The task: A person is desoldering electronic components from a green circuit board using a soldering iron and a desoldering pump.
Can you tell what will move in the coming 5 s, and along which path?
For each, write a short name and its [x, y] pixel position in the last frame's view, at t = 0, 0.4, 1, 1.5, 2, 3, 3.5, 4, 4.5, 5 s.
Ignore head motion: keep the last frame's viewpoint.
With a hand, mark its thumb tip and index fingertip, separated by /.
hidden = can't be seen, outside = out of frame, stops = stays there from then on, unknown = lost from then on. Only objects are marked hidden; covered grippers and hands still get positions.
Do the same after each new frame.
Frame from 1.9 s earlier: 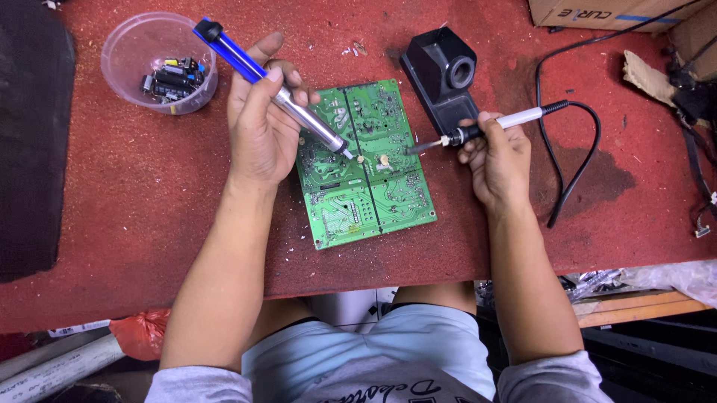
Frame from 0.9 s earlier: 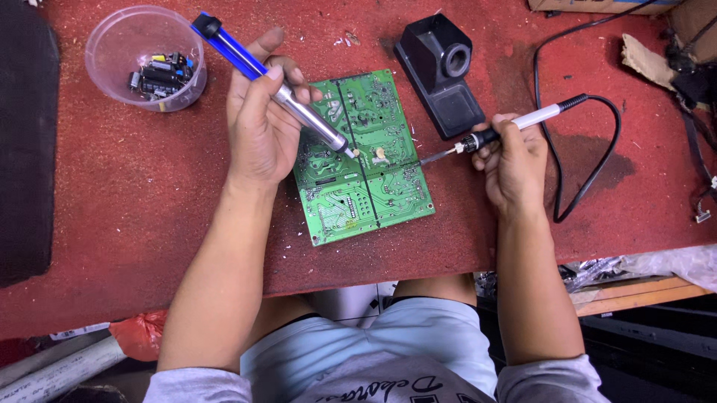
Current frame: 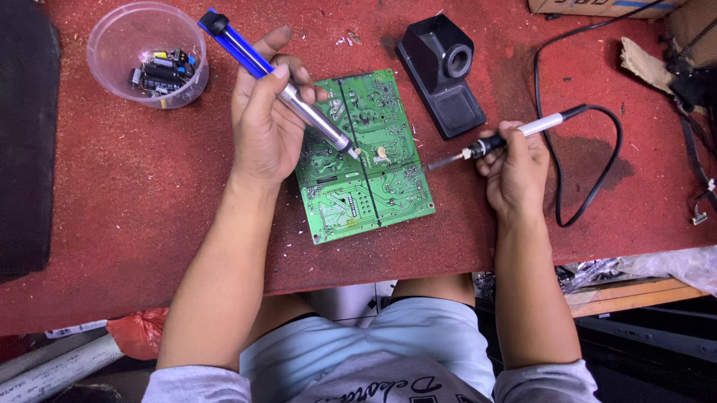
blue and silver desoldering pump: [282, 87] [284, 87] [282, 87] [283, 88] [278, 86] [279, 86] [281, 84] [275, 83] [271, 82] [268, 79]
white and black soldering iron: [507, 138] [506, 133] [507, 135] [506, 133] [483, 94] [492, 88] [490, 80] [482, 66] [483, 61] [482, 67]
left hand: [284, 68]/[287, 33] [286, 68]/[287, 33] [285, 68]/[286, 35] [286, 70]/[287, 35] [280, 66]/[280, 31] [280, 67]/[281, 33] [283, 67]/[284, 32] [276, 64]/[274, 28] [273, 63]/[270, 25] [269, 60]/[266, 25]
right hand: [503, 124]/[504, 127] [500, 119]/[501, 125] [501, 121]/[503, 127] [498, 119]/[498, 126] [480, 77]/[476, 82] [489, 71]/[486, 79] [487, 64]/[488, 68] [474, 51]/[480, 54] [477, 45]/[483, 48] [470, 52]/[478, 54]

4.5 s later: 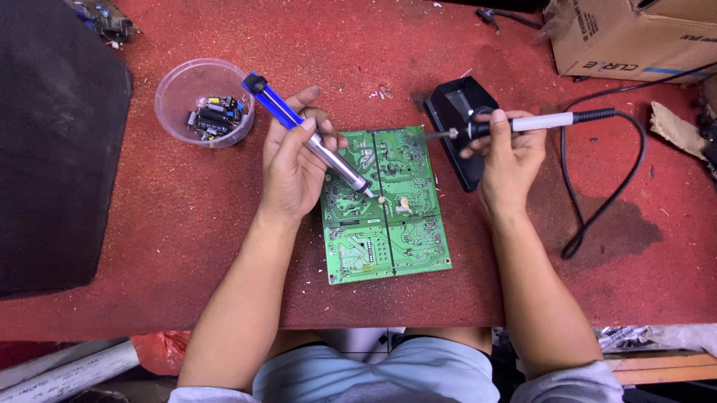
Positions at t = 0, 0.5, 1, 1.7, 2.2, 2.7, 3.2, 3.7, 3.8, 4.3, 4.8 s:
white and black soldering iron: [507, 125] [505, 132] [511, 135] [516, 135] [524, 136] [523, 137] [528, 137] [530, 142] [530, 142] [528, 143] [522, 143]
right hand: [502, 112]/[508, 114] [494, 117]/[503, 119] [502, 122]/[508, 124] [508, 121]/[516, 124] [517, 122]/[524, 125] [512, 123]/[518, 126] [518, 124]/[525, 126] [520, 128]/[525, 131] [520, 128]/[525, 131] [517, 129]/[524, 133] [514, 131]/[518, 133]

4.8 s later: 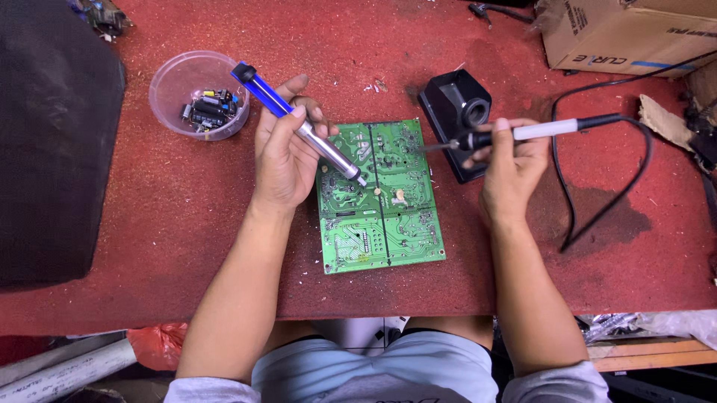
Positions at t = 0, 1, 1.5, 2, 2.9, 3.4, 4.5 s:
blue and silver desoldering pump: [300, 125] [290, 122] [287, 123] [274, 118] [272, 118] [274, 119] [228, 115]
white and black soldering iron: [514, 133] [501, 136] [497, 136] [504, 137] [465, 134] [466, 136] [456, 136]
left hand: [303, 110]/[302, 79] [289, 105]/[289, 76] [286, 105]/[286, 76] [270, 99]/[267, 72] [265, 100]/[258, 77] [266, 100]/[261, 76] [222, 98]/[202, 78]
right hand: [506, 121]/[510, 123] [487, 125]/[495, 130] [486, 125]/[493, 131] [514, 121]/[510, 127] [455, 123]/[461, 124] [455, 125]/[461, 128] [448, 123]/[452, 127]

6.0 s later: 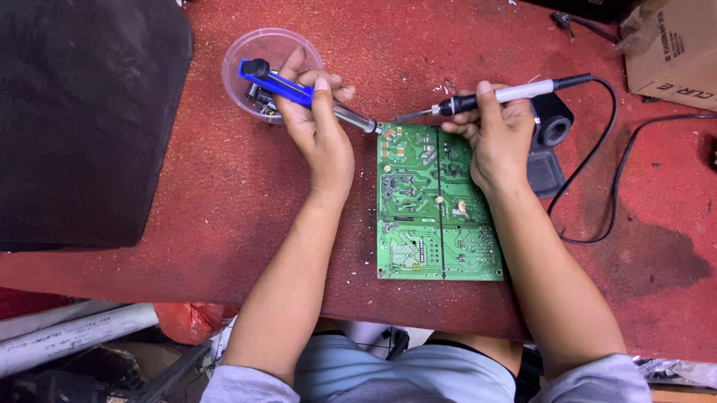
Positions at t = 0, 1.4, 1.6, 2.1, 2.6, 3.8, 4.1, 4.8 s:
blue and silver desoldering pump: [314, 100] [304, 98] [306, 98] [309, 98] [324, 102] [329, 101] stops
white and black soldering iron: [491, 97] [477, 108] [486, 116] [494, 130] [508, 151] [503, 148] [503, 147] [505, 133]
left hand: [316, 84]/[296, 56] [306, 82]/[287, 54] [307, 82]/[288, 56] [313, 83]/[292, 56] [331, 86]/[313, 53] [341, 86]/[324, 53] stops
right hand: [483, 83]/[470, 92] [466, 95]/[457, 107] [477, 102]/[471, 112] [489, 118]/[488, 125] [494, 142]/[499, 143] [485, 142]/[497, 140] [480, 145]/[489, 140] [477, 136]/[487, 127]

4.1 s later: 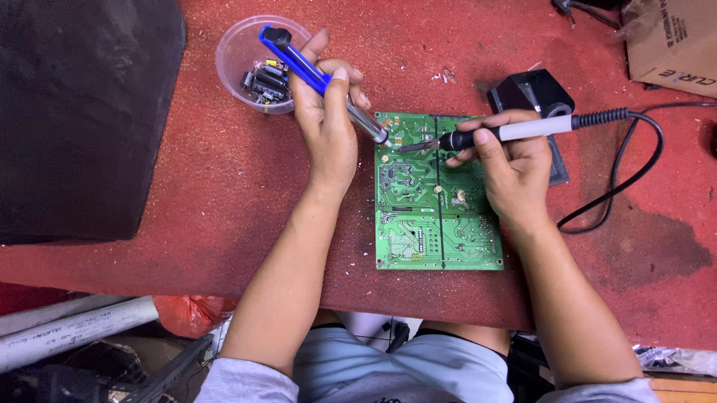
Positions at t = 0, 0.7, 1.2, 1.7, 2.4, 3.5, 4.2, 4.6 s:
blue and silver desoldering pump: [327, 88] [327, 88] [324, 86] [318, 84] [307, 81] [314, 81] stops
white and black soldering iron: [503, 133] [505, 119] [505, 121] [505, 123] [502, 137] [530, 131] stops
left hand: [341, 72]/[321, 39] [341, 72]/[322, 37] [336, 70]/[317, 36] [328, 67]/[308, 33] [319, 64]/[297, 29] [330, 66]/[309, 30] stops
right hand: [480, 131]/[488, 126] [477, 122]/[486, 114] [478, 124]/[493, 115] [478, 125]/[495, 115] [471, 140]/[488, 129] [509, 122]/[514, 123] [514, 121]/[516, 126] [509, 126]/[515, 128]

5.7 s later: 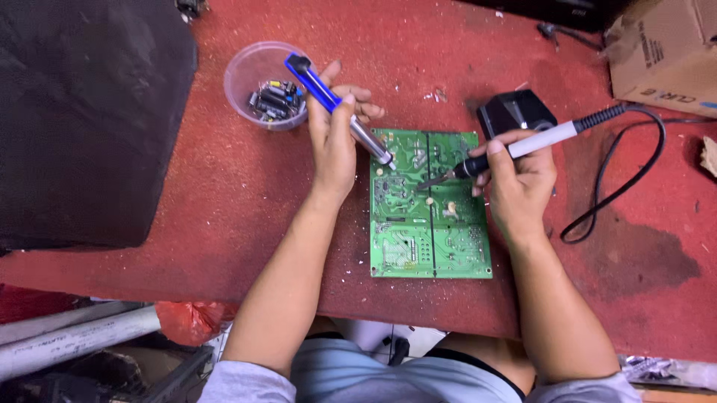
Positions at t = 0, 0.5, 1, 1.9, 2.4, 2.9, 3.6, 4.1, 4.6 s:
blue and silver desoldering pump: [341, 112] [341, 112] [341, 112] [341, 110] [338, 111] [348, 124] [354, 136] [348, 148] [350, 147]
white and black soldering iron: [514, 150] [514, 154] [513, 154] [513, 149] [523, 148] [553, 216] [546, 220] [536, 207] [519, 184]
left hand: [347, 98]/[335, 66] [346, 98]/[334, 65] [348, 98]/[336, 65] [348, 97]/[334, 61] [340, 96]/[328, 64] [355, 106]/[345, 69] [360, 120]/[347, 88] [342, 130]/[328, 98] [349, 131]/[338, 99]
right hand: [496, 140]/[498, 146] [493, 145]/[500, 146] [490, 147]/[498, 146] [494, 140]/[496, 146] [505, 138]/[505, 146] [539, 205]/[544, 208] [549, 213]/[547, 211] [532, 196]/[533, 194] [510, 173]/[515, 171]

